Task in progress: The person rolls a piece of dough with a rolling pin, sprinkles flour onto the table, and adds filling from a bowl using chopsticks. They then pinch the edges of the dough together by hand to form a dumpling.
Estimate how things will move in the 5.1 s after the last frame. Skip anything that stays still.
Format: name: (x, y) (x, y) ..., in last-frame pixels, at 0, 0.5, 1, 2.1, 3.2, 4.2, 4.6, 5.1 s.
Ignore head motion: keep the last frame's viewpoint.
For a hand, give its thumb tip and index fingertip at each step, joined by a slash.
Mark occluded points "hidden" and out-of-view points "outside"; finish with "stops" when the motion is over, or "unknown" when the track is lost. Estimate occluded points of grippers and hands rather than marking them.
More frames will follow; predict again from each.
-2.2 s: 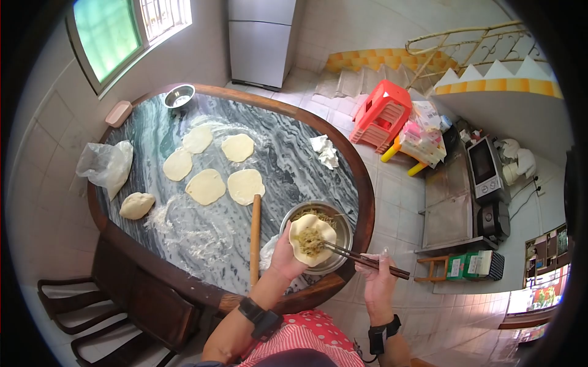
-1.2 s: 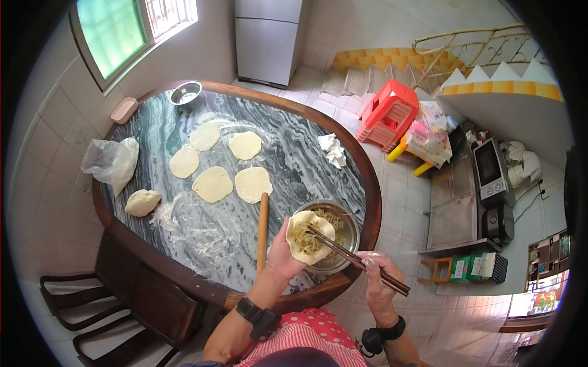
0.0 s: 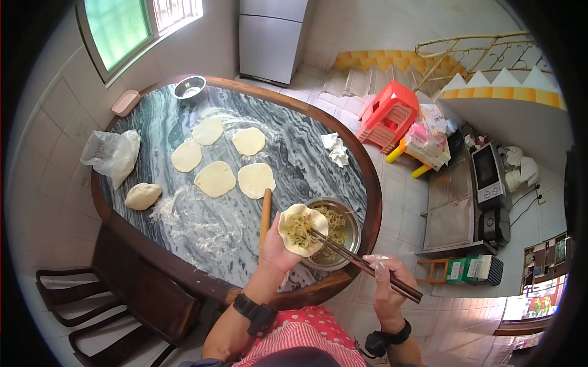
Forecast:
dough wrapper with filling: (302, 229) (306, 232) (304, 228) (303, 231) (258, 246) (268, 249) (301, 241) (295, 242)
pair of dark wooden chopsticks: (365, 265) (355, 260) (355, 262) (361, 253) (361, 263) (365, 261) stops
left hand: (280, 212)/(304, 205) (284, 211)/(308, 206) (280, 208)/(304, 202) (280, 211)/(303, 204) (234, 231)/(254, 221) (244, 234)/(263, 223) (279, 220)/(305, 216) (276, 219)/(301, 219)
right hand: (378, 263)/(374, 264) (361, 259)/(362, 258) (359, 261)/(361, 259) (373, 250)/(366, 250) (358, 257)/(358, 258) (368, 254)/(364, 257) (395, 260)/(387, 263) (388, 264)/(381, 264)

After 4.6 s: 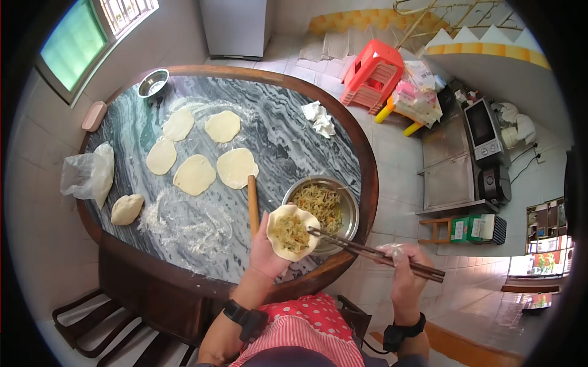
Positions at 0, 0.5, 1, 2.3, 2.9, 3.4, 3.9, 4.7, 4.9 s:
dough wrapper with filling: (293, 232) (287, 233) (254, 222) (294, 226) (257, 221) stops
pair of dark wooden chopsticks: (375, 254) (370, 254) (349, 252) (363, 258) (345, 223) (356, 224) (356, 215) (352, 221) (336, 219)
left hand: (266, 212)/(293, 204) (262, 211)/(289, 207) (231, 205)/(252, 194) (271, 205)/(298, 201) (231, 204)/(254, 193) (228, 204)/(250, 193) (232, 204)/(254, 194) stops
right hand: (399, 249)/(391, 252) (392, 255)/(384, 254) (346, 249)/(347, 246) (383, 264)/(379, 263) (348, 220)/(349, 216) (359, 220)/(359, 219) (356, 210)/(357, 208) (354, 217)/(353, 214) (337, 216)/(338, 214)

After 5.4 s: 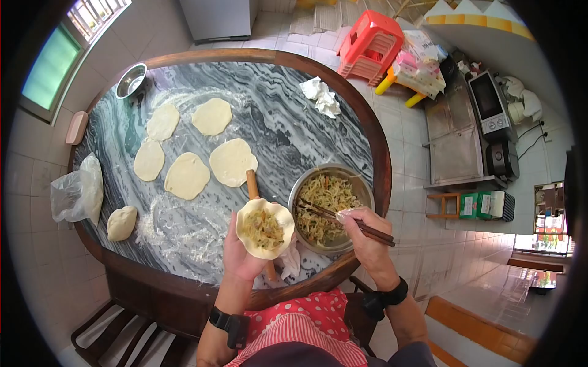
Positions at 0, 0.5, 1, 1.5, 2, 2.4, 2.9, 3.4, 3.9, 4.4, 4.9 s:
dough wrapper with filling: (265, 228) (268, 229) (268, 231) (267, 231) (291, 228) (308, 230) (308, 235) (304, 232) (282, 233) (288, 258) (305, 260)
pair of dark wooden chopsticks: (345, 222) (363, 224) (340, 231) (346, 222) (405, 252) (368, 296) (383, 300) (381, 304) (373, 282) (341, 282) (347, 326)
left hand: (235, 212)/(259, 198) (238, 213)/(264, 201) (238, 215)/(263, 203) (237, 214)/(263, 202) (261, 206)/(290, 198) (280, 205)/(312, 200) (280, 210)/(314, 204) (275, 209)/(307, 202) (253, 211)/(279, 200) (253, 230)/(290, 222) (268, 233)/(300, 221)
right hand: (343, 218)/(344, 215) (372, 215)/(369, 216) (335, 233)/(334, 222) (340, 216)/(345, 213) (428, 248)/(420, 247) (371, 290)/(376, 285) (389, 288)/(394, 286) (389, 292)/(391, 289) (367, 274)/(372, 270) (340, 274)/(339, 264) (348, 289)/(347, 281)

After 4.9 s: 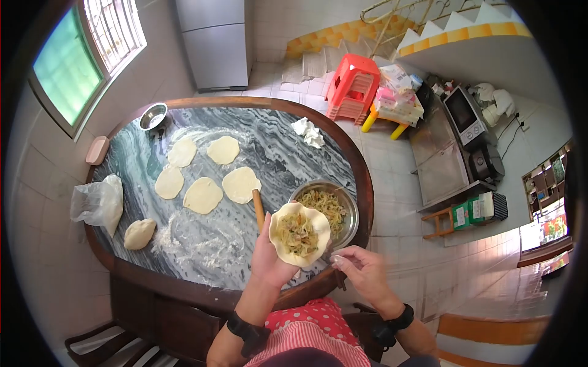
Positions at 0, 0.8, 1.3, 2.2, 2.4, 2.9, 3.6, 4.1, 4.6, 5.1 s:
dough wrapper with filling: (300, 234) (299, 232) (288, 228) (287, 230) (287, 230) (277, 235) (248, 226) (222, 228) (173, 221) (169, 219)
left hand: (271, 215)/(293, 202) (265, 217)/(291, 202) (255, 218)/(275, 199) (255, 219)/(277, 202) (254, 221)/(274, 201) (245, 227)/(266, 207) (220, 214)/(243, 199) (198, 216)/(218, 203) (152, 209)/(166, 194) (150, 206)/(164, 192)
right hand: (337, 260)/(336, 255) (322, 259)/(317, 260) (317, 251)/(313, 252) (309, 263)/(304, 252) (311, 257)/(306, 246) (307, 260)/(303, 250) (264, 245)/(261, 240) (225, 233)/(228, 229) (286, 260)/(288, 257) (285, 263)/(291, 259)

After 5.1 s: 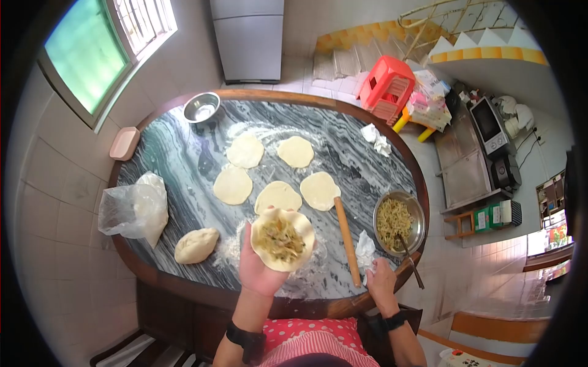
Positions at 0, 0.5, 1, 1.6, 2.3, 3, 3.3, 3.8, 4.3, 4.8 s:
dough wrapper with filling: (282, 239) (318, 256) (316, 246) (315, 233) (313, 229) (311, 230) (306, 232) (307, 234) (316, 235) (314, 235)
left hand: (249, 223)/(273, 206) (289, 233)/(320, 226) (296, 228)/(323, 223) (281, 221)/(319, 215) (279, 224)/(316, 215) (277, 222)/(313, 218) (273, 221)/(311, 218) (263, 216)/(297, 208) stops
right hand: (368, 268)/(374, 265) (343, 250)/(339, 245) (327, 255)/(329, 247) (313, 255)/(320, 242) (323, 245)/(325, 237) (326, 247)/(328, 237) (325, 246)/(326, 239) (350, 247)/(356, 224) (342, 248)/(336, 244) (340, 250)/(339, 244)

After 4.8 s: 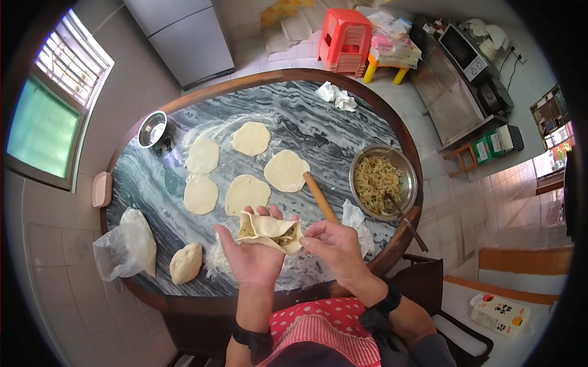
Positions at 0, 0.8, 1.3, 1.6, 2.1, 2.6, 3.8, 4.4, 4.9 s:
dough wrapper with filling: (270, 232) (265, 234) (264, 233) (264, 231) (266, 227) (268, 228) (261, 223) stops
left hand: (217, 225)/(247, 206) (214, 227)/(243, 210) (216, 226)/(243, 208) (215, 225)/(244, 207) (216, 222)/(246, 203) (219, 222)/(248, 204) (202, 225)/(243, 188) stops
right hand: (303, 241)/(302, 234) (300, 241)/(297, 234) (295, 254)/(299, 238) (297, 249)/(302, 240) (302, 244)/(304, 229) (304, 243)/(307, 233) (297, 248)/(301, 222) (296, 241)/(299, 227) (299, 253)/(306, 232)

